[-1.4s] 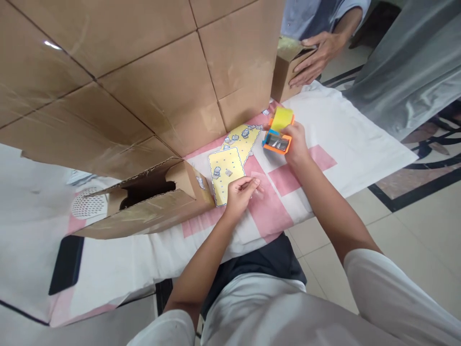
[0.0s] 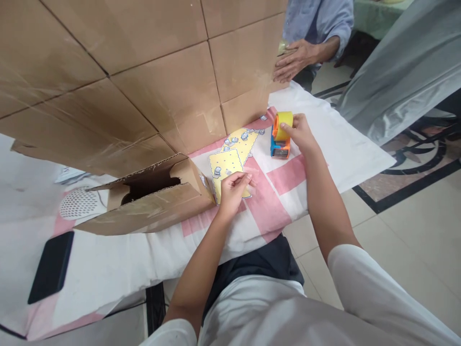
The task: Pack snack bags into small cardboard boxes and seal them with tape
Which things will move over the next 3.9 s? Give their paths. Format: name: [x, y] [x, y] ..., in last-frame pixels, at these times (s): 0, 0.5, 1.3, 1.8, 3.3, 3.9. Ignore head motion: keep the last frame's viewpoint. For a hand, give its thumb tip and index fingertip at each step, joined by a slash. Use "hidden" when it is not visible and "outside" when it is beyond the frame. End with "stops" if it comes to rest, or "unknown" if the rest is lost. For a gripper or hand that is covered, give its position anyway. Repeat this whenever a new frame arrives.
strip of clear tape: [251, 187] [248, 185] [135, 222] [111, 225] [145, 190] [157, 187]
left hand: [254, 173]/[253, 180] [250, 178]/[252, 183] [132, 263]/[161, 226] [141, 240]/[149, 260] [186, 202]/[144, 180] [184, 200]/[140, 178]
right hand: [279, 124]/[287, 117] [250, 180]/[252, 180] [104, 216]/[153, 213] [95, 208]/[123, 212] [147, 178]/[157, 178] [162, 173]/[167, 174]

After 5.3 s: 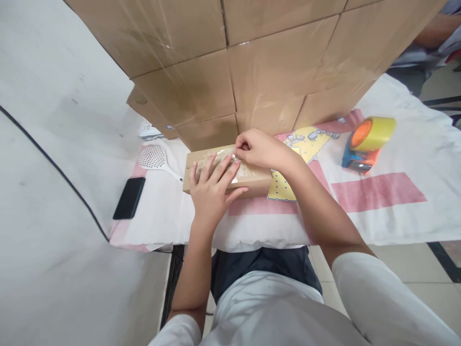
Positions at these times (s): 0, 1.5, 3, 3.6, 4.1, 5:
small cartoon sticker: hidden hidden [309, 173] [307, 168] [307, 167] [310, 163]
left hand: [247, 187]/[239, 163] [244, 189]/[244, 177] [305, 172]/[306, 171] [302, 170]/[305, 167] [302, 170]/[305, 169] [304, 172]/[310, 173]
right hand: [240, 153]/[242, 159] [267, 129]/[269, 138] [303, 175]/[319, 180] [312, 169]/[315, 176] [311, 169]/[319, 176] [312, 161]/[314, 168]

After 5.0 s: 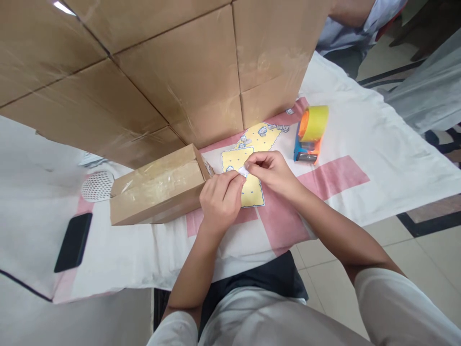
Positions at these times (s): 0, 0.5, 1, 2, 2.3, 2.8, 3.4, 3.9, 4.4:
small cartoon sticker: [244, 170] [246, 165] [245, 156] [212, 170] [209, 170] [209, 179] stops
left hand: [239, 181]/[245, 181] [243, 184]/[248, 184] [248, 186]/[252, 187] [135, 204]/[118, 196] [131, 192]/[109, 186] [128, 192]/[113, 181] [130, 192]/[116, 182] stops
right hand: [246, 168]/[250, 174] [249, 158]/[257, 167] [247, 156]/[252, 161] [217, 174]/[215, 175] [215, 174]/[210, 176] [221, 187]/[206, 184] [218, 195]/[205, 175] [218, 199]/[206, 181] [218, 195]/[206, 181]

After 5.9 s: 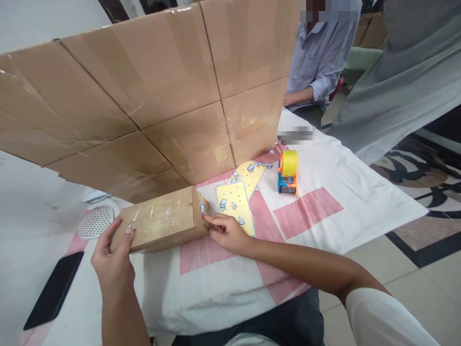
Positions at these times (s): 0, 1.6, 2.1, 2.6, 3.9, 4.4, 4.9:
small cardboard box: [162, 220] [141, 274] [269, 268] [401, 175] [314, 95] [292, 103] [292, 100]
small cartoon sticker: [202, 208] hidden hidden hidden hidden hidden [292, 109]
left hand: [133, 225]/[117, 219] [109, 306]/[74, 298] [180, 307]/[176, 265] [256, 279]/[265, 265] [257, 272]/[264, 261] [253, 265]/[264, 257] [253, 267]/[262, 264]
right hand: [211, 231]/[200, 217] [197, 271]/[190, 213] [320, 328]/[326, 243] [384, 194]/outside [317, 105]/[345, 82] [280, 115]/[301, 99] [323, 177]/[324, 180]

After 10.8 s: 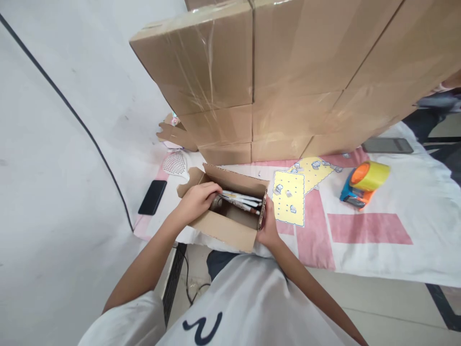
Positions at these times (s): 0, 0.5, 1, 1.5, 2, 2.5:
bunch of white snack bags: [240, 201] [225, 193] [238, 201] [229, 196] stops
left hand: [213, 193]/[221, 195] [203, 179]/[206, 178] [213, 191]/[219, 193] [200, 195]/[191, 177] [205, 217]/[197, 189] [211, 200]/[208, 184]

